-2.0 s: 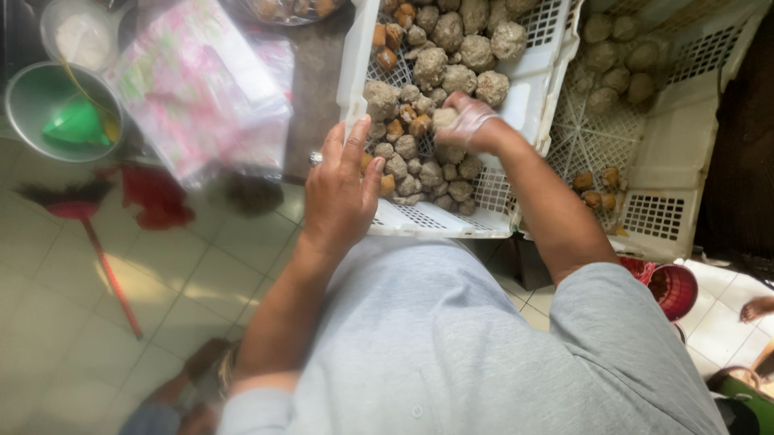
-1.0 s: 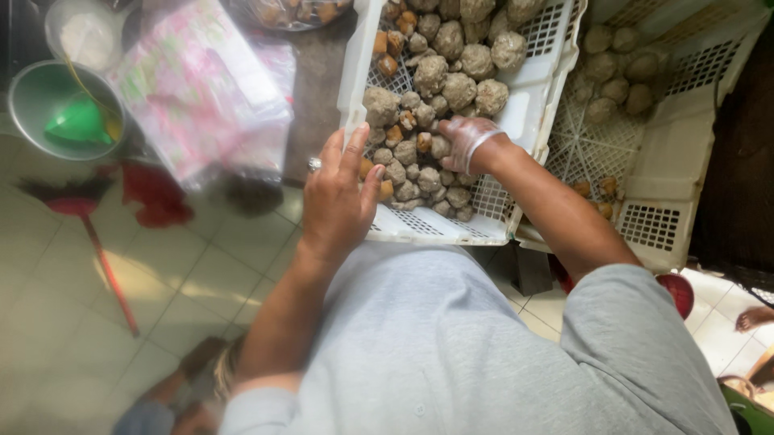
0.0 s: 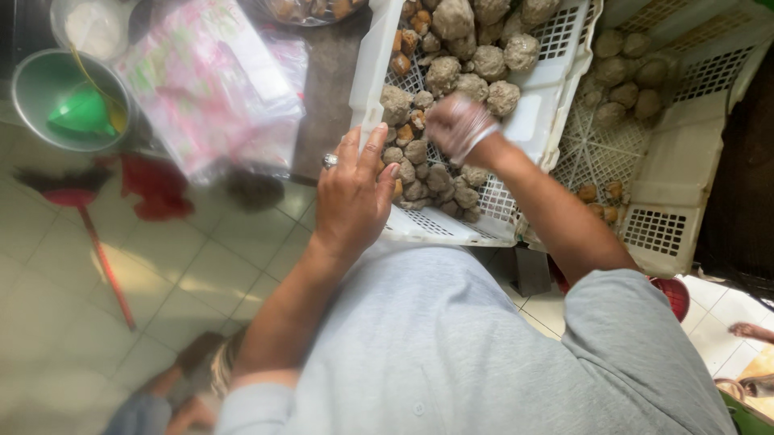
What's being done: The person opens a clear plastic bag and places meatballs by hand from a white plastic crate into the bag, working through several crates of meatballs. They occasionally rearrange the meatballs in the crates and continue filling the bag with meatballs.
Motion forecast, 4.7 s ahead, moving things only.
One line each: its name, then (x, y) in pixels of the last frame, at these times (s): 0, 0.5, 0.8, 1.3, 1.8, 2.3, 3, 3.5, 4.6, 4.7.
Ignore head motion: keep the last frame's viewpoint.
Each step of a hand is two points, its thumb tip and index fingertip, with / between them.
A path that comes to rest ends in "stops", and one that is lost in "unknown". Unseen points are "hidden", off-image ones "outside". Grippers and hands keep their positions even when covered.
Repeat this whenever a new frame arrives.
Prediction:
large grey meatball: (394, 103) (394, 103) (394, 103) (455, 86) (472, 92) stops
large grey meatball: (503, 98) (503, 98) (503, 98) (503, 98) (503, 98) (503, 98) (508, 88) (510, 50) (528, 14) (528, 14)
right hand: (430, 127)/(432, 130) (426, 177)/(431, 161) (407, 139)/(414, 111) (444, 64)/(445, 70) (462, 168)/(462, 160) (462, 148)/(476, 118) (476, 138)/(473, 125) (514, 28)/(503, 31) (424, 145)/(438, 103) (422, 149)/(429, 117)

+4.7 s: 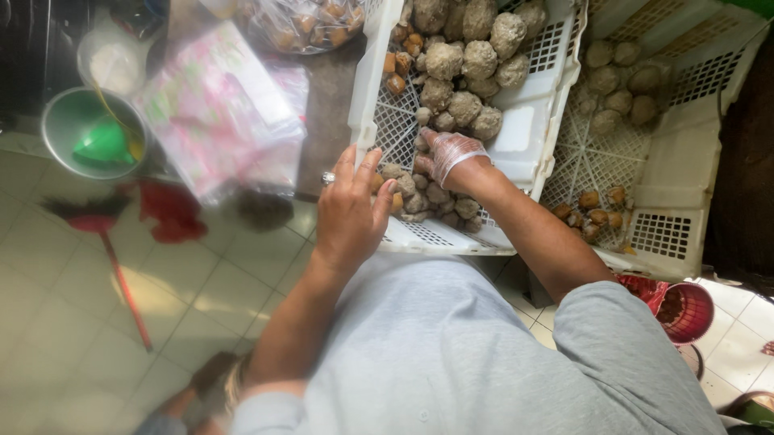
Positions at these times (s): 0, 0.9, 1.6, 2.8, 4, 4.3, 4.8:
white plastic crate: (460, 118) (458, 115) (466, 119) (468, 113) (432, 134) (434, 136) (440, 133)
left hand: (392, 184)/(376, 149) (747, 395)/outside (384, 182)/(350, 134) (368, 172)/(357, 146) (354, 182)/(349, 151) stops
right hand: (419, 163)/(425, 133) (463, 214)/(465, 193) (430, 157)/(427, 130) (461, 82)/(454, 65) (423, 163)/(414, 141) (464, 184)/(469, 173) (430, 138)/(432, 148)

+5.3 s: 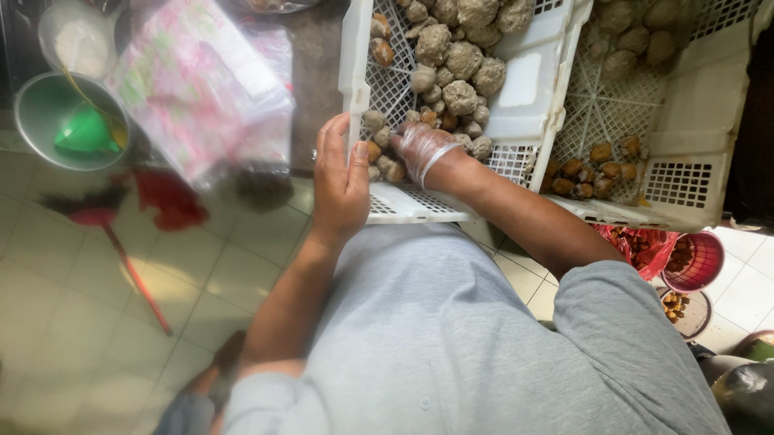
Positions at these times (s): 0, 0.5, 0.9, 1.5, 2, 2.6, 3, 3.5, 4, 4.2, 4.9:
white plastic crate: (452, 85) (458, 75) (456, 85) (461, 68) (462, 63) (461, 66) (454, 87) (466, 74) (459, 38) (450, 42) (441, 48)
left hand: (360, 144)/(350, 114) (361, 140)/(352, 112) (360, 143)/(351, 114) (362, 140)/(353, 112) (362, 137)/(350, 109) (364, 135)/(351, 106) (375, 141)/(354, 111) (368, 138)/(348, 118) (362, 131)/(345, 115) (309, 146)/(302, 131) (253, 145)/(237, 116)
right hand: (406, 161)/(395, 143) (432, 54)/(427, 69) (451, 122)/(453, 123) (428, 164)/(433, 160) (429, 138)/(427, 137) (490, 29)/(494, 4) (491, 154)/(488, 148) (471, 151)/(475, 144) (443, 59)/(446, 41) (470, 129)/(472, 104) (491, 155)/(495, 142)

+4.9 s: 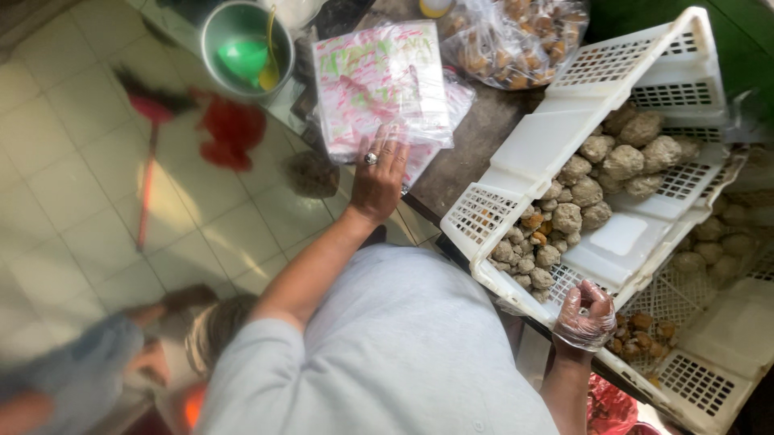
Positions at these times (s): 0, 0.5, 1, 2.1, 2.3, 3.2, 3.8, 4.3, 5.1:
white plastic crate: (587, 191) (601, 194) (612, 203) (612, 215) (623, 224) (639, 237) (615, 226) (623, 243) (700, 243)
clear plastic bag with red print: hidden hidden hidden hidden hidden hidden (419, 136) (423, 127) (485, 244)
left hand: (398, 170)/(404, 144) (393, 140)/(406, 128) (402, 150)/(408, 144) (396, 156)/(403, 153) (397, 147)/(387, 149) (404, 153)/(399, 146) (439, 152)/(438, 150) (433, 120)/(431, 126) (523, 328)/(527, 321)
right hand: (576, 290)/(586, 283) (578, 290)/(587, 285) (576, 292)/(586, 288) (572, 296)/(580, 292) (572, 298)/(575, 295) (570, 299)/(578, 296) (570, 295)/(579, 290) (567, 299)/(575, 296) (511, 281)/(503, 268)

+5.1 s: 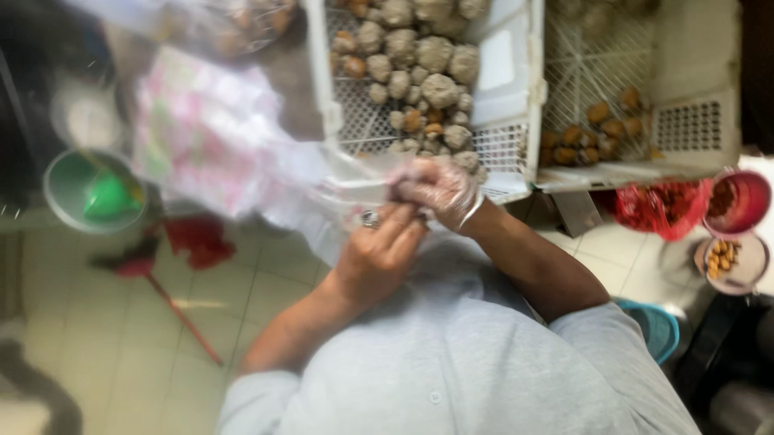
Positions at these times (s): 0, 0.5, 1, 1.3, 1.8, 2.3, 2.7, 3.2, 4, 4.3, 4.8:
clear plastic bag with red print: (345, 187) (422, 195) (341, 167) (353, 202) (389, 128) (447, 138) (406, 176) (393, 191) (473, 159) (494, 173) (444, 138)
left hand: (422, 233)/(420, 224) (303, 211)/(282, 193) (492, 256)/(490, 230) (335, 236)/(169, 228) (150, 197)/(193, 117) (352, 163)/(361, 157) (400, 181)/(393, 187) (435, 178)/(427, 192) (391, 180)/(380, 191) (429, 165)/(474, 124) (399, 162)/(400, 142)
right hand: (407, 190)/(397, 185) (557, 91)/(555, 82) (351, 44)/(335, 37) (335, 98)/(325, 83) (561, 9)/outside (576, 47)/(572, 38) (495, 118)/(534, 79) (437, 209)/(438, 179) (584, 89)/(568, 110) (587, 83)/(575, 81) (457, 141)/(460, 132)

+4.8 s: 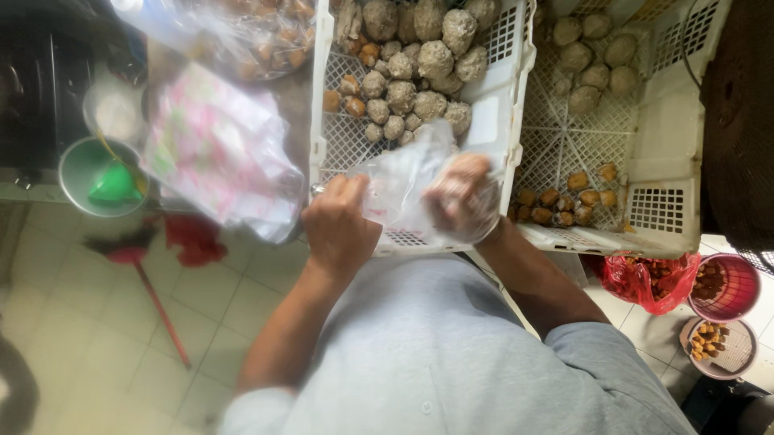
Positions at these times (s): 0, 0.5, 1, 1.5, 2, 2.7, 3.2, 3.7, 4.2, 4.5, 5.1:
clear plastic bag with red print: (405, 187) (364, 188) (374, 174) (372, 168) (396, 170) (382, 169) (386, 165) (379, 173) (392, 175) (390, 163) (391, 173)
large grey meatball: (435, 60) (435, 60) (435, 60) (435, 60) (435, 60) (435, 60) (435, 60) (435, 60) (435, 60) (432, 49) (484, 106)
left hand: (362, 201)/(365, 185) (359, 195)/(324, 145) (370, 193)/(363, 178) (367, 192)/(361, 180) (357, 191)/(362, 156) (334, 171)/(341, 145) (342, 157)/(354, 123) (334, 161)/(337, 127) (345, 156)/(348, 133) (341, 143)/(343, 124) (342, 152)/(344, 137)
right hand: (416, 192)/(422, 184) (373, 228)/(367, 207) (406, 212)/(406, 197) (418, 200)/(421, 189) (468, 197)/(457, 184) (374, 191)/(370, 183) (367, 210)/(355, 173) (402, 204)/(409, 190) (443, 88)/(438, 64) (424, 61)/(419, 49) (494, 83)/(484, 84)

